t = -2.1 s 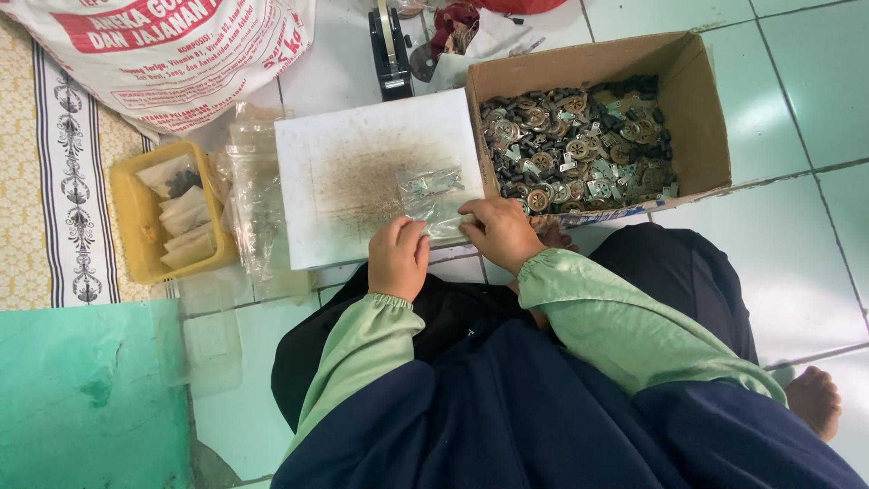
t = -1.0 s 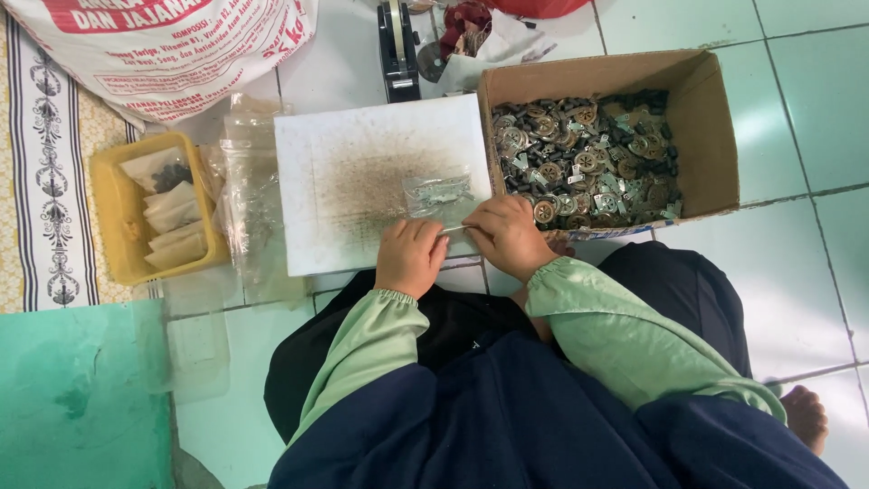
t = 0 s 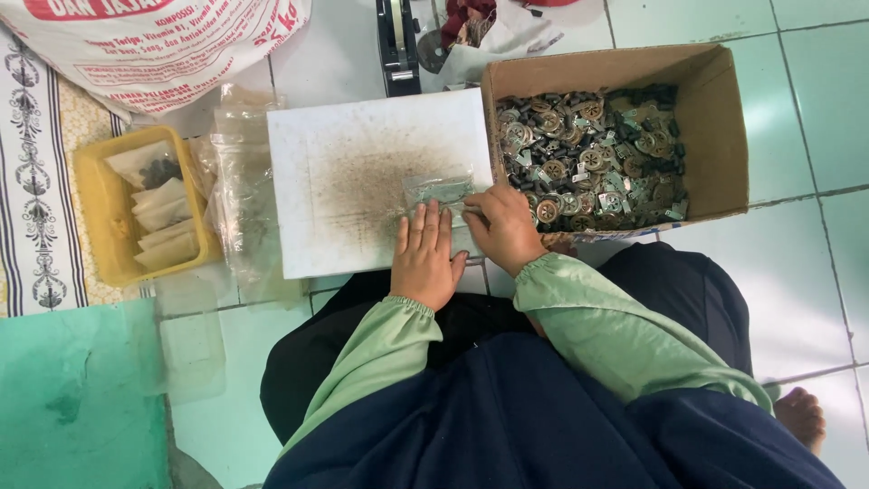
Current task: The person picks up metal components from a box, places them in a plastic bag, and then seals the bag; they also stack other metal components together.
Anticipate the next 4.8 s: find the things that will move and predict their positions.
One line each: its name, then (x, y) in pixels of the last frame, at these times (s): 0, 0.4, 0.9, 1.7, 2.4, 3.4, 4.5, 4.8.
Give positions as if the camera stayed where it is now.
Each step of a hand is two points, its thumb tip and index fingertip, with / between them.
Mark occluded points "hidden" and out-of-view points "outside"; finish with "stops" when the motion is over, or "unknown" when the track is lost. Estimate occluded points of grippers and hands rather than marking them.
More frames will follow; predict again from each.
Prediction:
small clear plastic bag of metal parts: (439, 201) (436, 198) (434, 196) (429, 186) (422, 187) (427, 189) (422, 194) (441, 200)
strip of clear tape: hidden hidden hidden hidden (400, 61) (404, 72) (429, 103) (447, 93)
left hand: (466, 253)/(447, 212) (463, 263)/(449, 210) (453, 264)/(447, 211) (432, 254)/(441, 203) (441, 258)/(443, 206) (443, 257)/(448, 212) (436, 265)/(441, 215) (439, 272)/(445, 212)
right hand: (466, 213)/(463, 201) (453, 262)/(454, 206) (450, 266)/(453, 203) (451, 207)/(451, 179) (404, 68)/(408, 77) (403, 84)/(415, 67) (434, 107)/(437, 87) (452, 106)/(463, 97)

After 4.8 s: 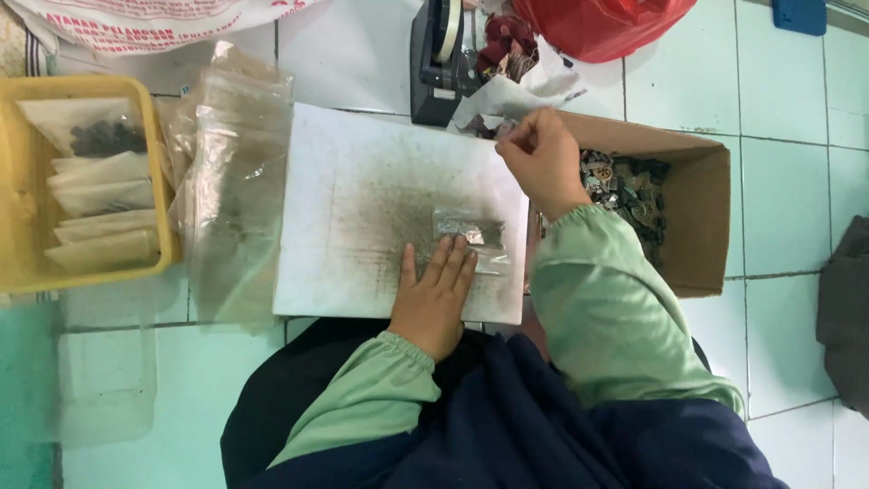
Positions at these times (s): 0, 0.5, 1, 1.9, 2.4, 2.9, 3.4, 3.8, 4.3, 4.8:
small clear plastic bag of metal parts: (470, 240) (469, 236) (467, 231) (469, 228) (471, 227) (468, 226) (464, 218) (465, 221) (472, 227) (471, 229)
strip of clear tape: (504, 133) (492, 250) (480, 247) (487, 242) (482, 242) (483, 238) (483, 231) (485, 232) (492, 238) hidden
left hand: (455, 316)/(473, 254) (463, 318)/(474, 251) (462, 316)/(474, 249) (462, 311)/(478, 249) (467, 317)/(477, 246) (464, 277)/(484, 241) (465, 249)/(486, 232) (469, 246)/(485, 229) (467, 248)/(484, 232) (462, 257)/(480, 233)
right hand: (505, 148)/(520, 142) (500, 256)/(512, 251) (489, 256)/(500, 249) (497, 247)/(508, 236) (493, 250)/(506, 241) (493, 252)/(505, 246) (485, 240)/(502, 242) (493, 245)/(501, 242) (510, 256)/(502, 242) (484, 294)/(484, 250)

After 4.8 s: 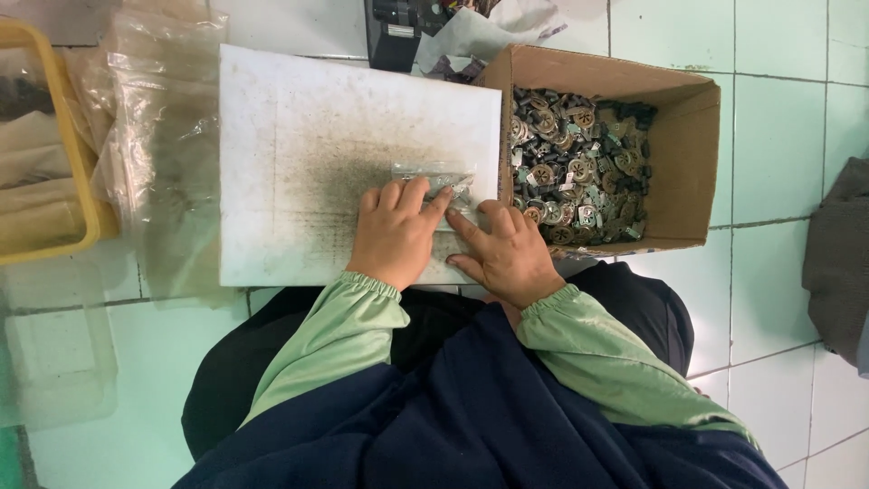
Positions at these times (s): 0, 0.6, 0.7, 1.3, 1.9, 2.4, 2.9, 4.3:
small clear plastic bag of metal parts: (434, 189) (428, 188) (427, 189) (430, 189) (428, 187) (434, 186) (432, 195) (201, 117)
left hand: (426, 219)/(445, 193) (429, 235)/(436, 212) (433, 237)/(438, 208) (437, 244)/(443, 206) (435, 243)/(434, 205) (438, 237)/(444, 213) (430, 228)/(427, 222) (205, 146)/(144, 136)
right hand: (451, 257)/(448, 211) (450, 249)/(450, 209) (465, 232)/(458, 198) (438, 246)/(446, 183) (444, 256)/(446, 198) (446, 250)/(454, 200) (442, 253)/(460, 192) (235, 107)/(230, 98)

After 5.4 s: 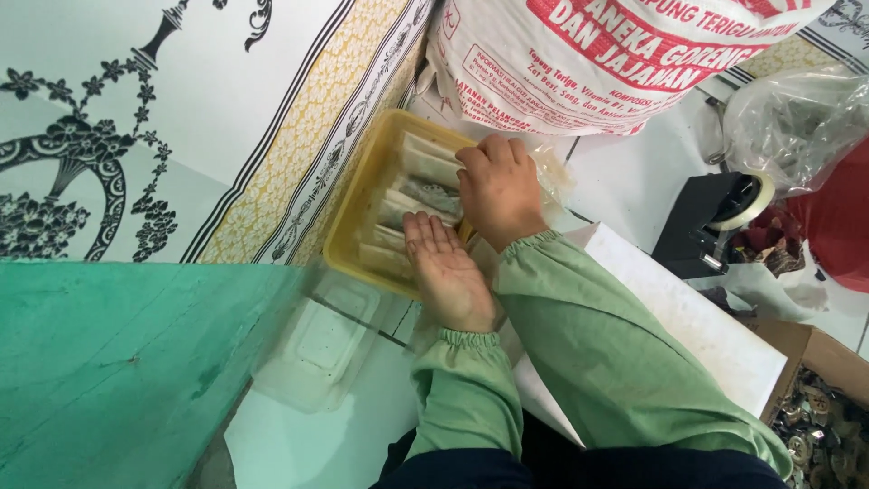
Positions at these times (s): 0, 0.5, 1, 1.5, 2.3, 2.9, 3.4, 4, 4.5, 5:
small clear plastic bag of metal parts: (429, 171) (448, 164) stops
left hand: (406, 244)/(401, 219) (415, 238)/(425, 202) (640, 293)/(613, 301) (699, 454)/(689, 450) outside outside outside outside (681, 476)/(705, 465) (705, 478)/(722, 462)
right hand: (465, 175)/(465, 157) (497, 195)/(493, 187) (601, 322)/(603, 311) outside outside outside outside outside outside outside

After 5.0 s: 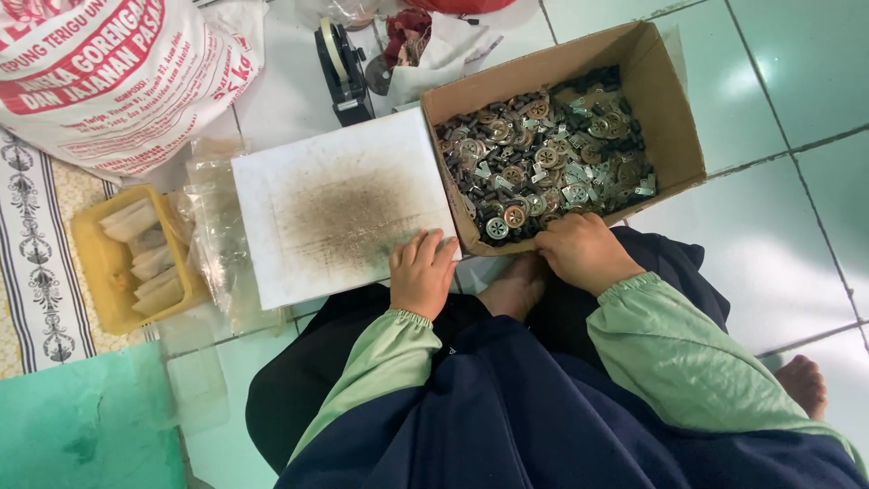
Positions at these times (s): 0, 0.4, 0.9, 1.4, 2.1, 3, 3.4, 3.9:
silver metal wheel: (497, 228) (497, 228) (497, 228) (497, 228) (520, 209) (386, 176) (370, 173) (370, 172)
left hand: (455, 258)/(454, 239) (460, 260)/(462, 237) (511, 265)/(512, 251) (508, 260)/(512, 247) (510, 255)/(513, 234) (370, 201)/(358, 178) (381, 206)/(362, 176) (491, 250)/(487, 215)
right hand: (544, 251)/(544, 247) (538, 248)/(539, 248) (536, 237)/(537, 239) (515, 227)/(515, 212) (524, 221)/(528, 216) (397, 175)/(391, 164) (382, 171)/(376, 159) (547, 180)/(542, 167)

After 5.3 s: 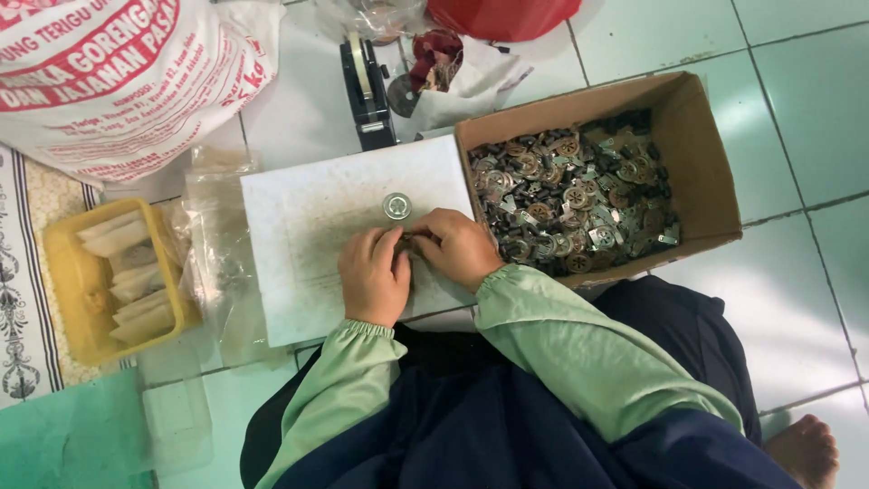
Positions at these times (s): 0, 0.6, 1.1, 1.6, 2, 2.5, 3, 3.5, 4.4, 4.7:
bronze metal wheel: (406, 238) (399, 217) stops
silver spoked metal wheel: hidden hidden hidden hidden (538, 237) (523, 243) (410, 232) (407, 231) (395, 239) (395, 239)
left hand: (401, 249)/(399, 229) (398, 249)/(394, 223) (526, 259)/(531, 247) (514, 260)/(511, 258) (515, 252)/(520, 239) (519, 273)/(522, 243) (398, 266)/(396, 234) (406, 268)/(404, 241) (530, 265)/(530, 257) (531, 266)/(528, 262)
right hand: (416, 238)/(409, 227) (407, 223)/(404, 204) (583, 232)/(573, 221) (551, 238)/(543, 235) (559, 237)/(550, 233) (540, 244)/(533, 235) (416, 237)/(410, 222) (417, 240)/(413, 223) (554, 249)/(569, 240) (560, 251)/(562, 244)

